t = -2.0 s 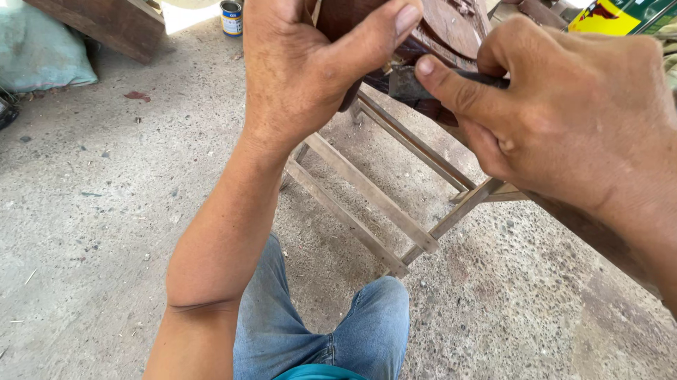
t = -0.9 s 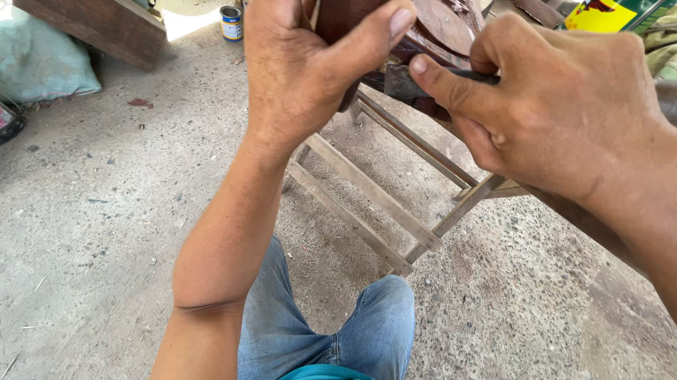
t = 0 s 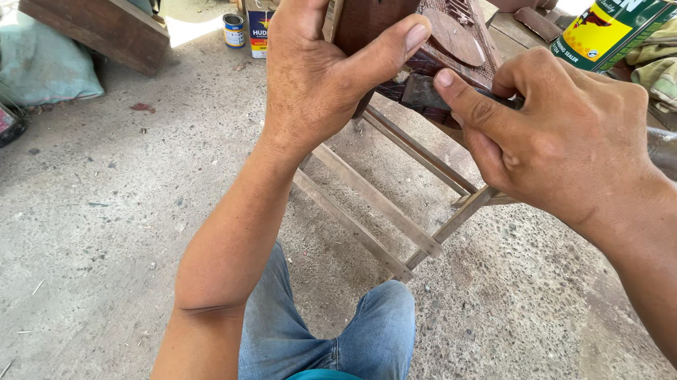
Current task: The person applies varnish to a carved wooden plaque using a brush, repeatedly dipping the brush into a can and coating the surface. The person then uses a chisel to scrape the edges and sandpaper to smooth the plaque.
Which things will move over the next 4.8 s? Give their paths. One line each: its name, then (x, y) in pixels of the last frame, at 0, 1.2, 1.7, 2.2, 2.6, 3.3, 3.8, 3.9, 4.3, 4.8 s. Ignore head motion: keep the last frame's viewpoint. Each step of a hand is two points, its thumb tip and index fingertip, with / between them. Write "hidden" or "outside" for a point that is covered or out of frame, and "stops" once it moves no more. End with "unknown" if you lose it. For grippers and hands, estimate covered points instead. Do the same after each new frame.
chisel with wooden handle: (499, 101) (540, 251) (574, 19) (519, 13) (551, 62) stops
dark folded sandpaper sheet: hidden hidden hidden (501, 4) (498, 4) outside outside (555, 176) (438, 249) (635, 266)
left hand: (415, 35)/(388, 0) (336, 35)/outside (267, 152)/(267, 145) (253, 187)/(250, 182) (254, 186)/(252, 182) (259, 187)/(257, 182) (308, 189)/(310, 182) (372, 236)/(370, 209) (402, 240)/(403, 229) (345, 222)/(347, 207)
right hand: (464, 119)/(439, 85) (498, 248)/(496, 206) (556, 65)/(555, 33) (513, 43)/(503, 22) (513, 20)/(524, 4) outside outside (512, 165)/(521, 127) (438, 278)/(436, 201) (599, 265)/outside

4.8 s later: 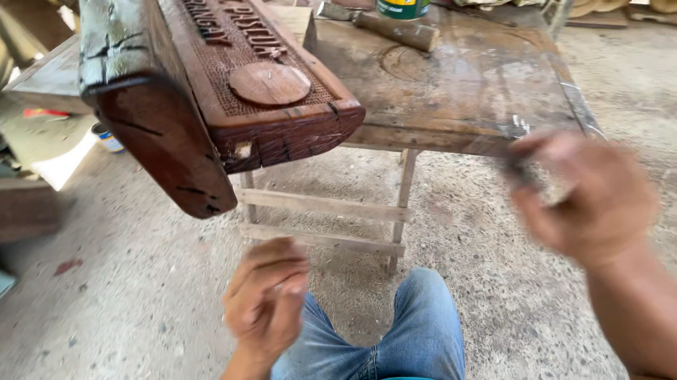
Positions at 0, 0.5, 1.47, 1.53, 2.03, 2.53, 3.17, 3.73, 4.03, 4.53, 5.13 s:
dark folded sandpaper sheet: (526, 172) (510, 119) (491, 55) stops
worn maroon sandpaper with pale backing: hidden hidden hidden hidden outside outside (387, 213) (351, 184) (285, 163) (283, 168) (289, 182)
left hand: (301, 274)/(294, 262) (312, 255)/(306, 235) (391, 166)/(375, 132) (392, 167)/(377, 132) (400, 165)/(386, 136) (397, 154)/(385, 123) (384, 215)/(364, 174) (123, 225)/(111, 160) (224, 181)/(93, 104) (232, 122)/(129, 49) (233, 121)/(141, 44)
right hand: (511, 174)/(548, 142) (543, 29)/(576, 18) outside outside outside outside (433, 202)/(417, 182) (348, 181)/(314, 162) (300, 151)/(265, 140) (281, 172)/(265, 150) (299, 162)/(271, 151)

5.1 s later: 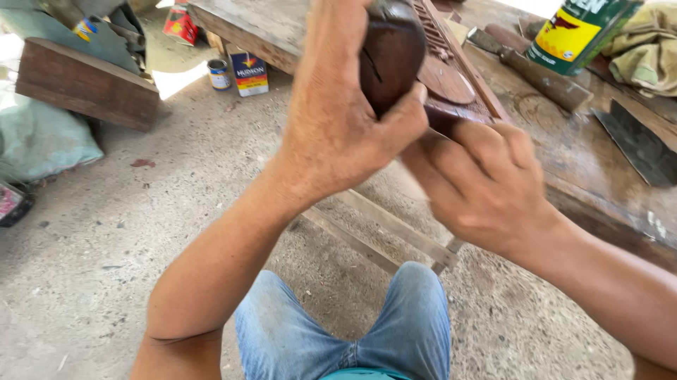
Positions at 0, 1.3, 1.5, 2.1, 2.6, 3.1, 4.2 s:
worn maroon sandpaper with pale backing: (413, 174) (412, 182) (408, 181) (426, 175) (420, 173) (419, 182) (419, 185)
left hand: (391, 99)/(376, 2) (408, 96)/(393, 9) (404, 95)/(389, 3) (406, 92)/outside (403, 96)/(397, 3) (412, 94)/(402, 5) (410, 96)/(402, 1)
right hand: (421, 161)/(404, 140) (434, 167)/(412, 148) (426, 166)/(401, 143) (442, 164)/(421, 134) (431, 174)/(417, 139) (439, 164)/(418, 148) (421, 162)/(411, 154)

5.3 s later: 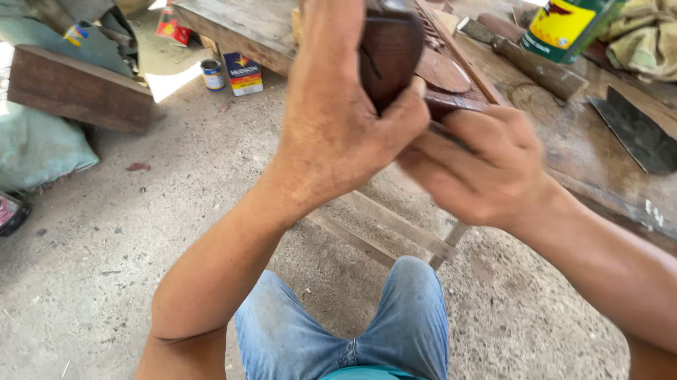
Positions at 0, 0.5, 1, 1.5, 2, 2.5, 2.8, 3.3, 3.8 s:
worn maroon sandpaper with pale backing: (413, 177) (412, 184) (427, 176) (410, 174) (403, 185) (407, 186) (415, 161) (480, 241) (626, 53)
left hand: (388, 93)/outside (395, 97)/outside (394, 97)/outside (388, 97)/outside (387, 100)/outside (371, 97)/outside (386, 95)/outside (388, 67)/outside (233, 108)/(247, 120)
right hand: (400, 162)/(407, 151) (418, 162)/(405, 153) (407, 154)/(412, 146) (410, 157)/(419, 145) (404, 167)/(397, 150) (401, 172)/(388, 152) (411, 160)/(398, 142) (514, 256)/(490, 226) (510, 185)/(531, 122)

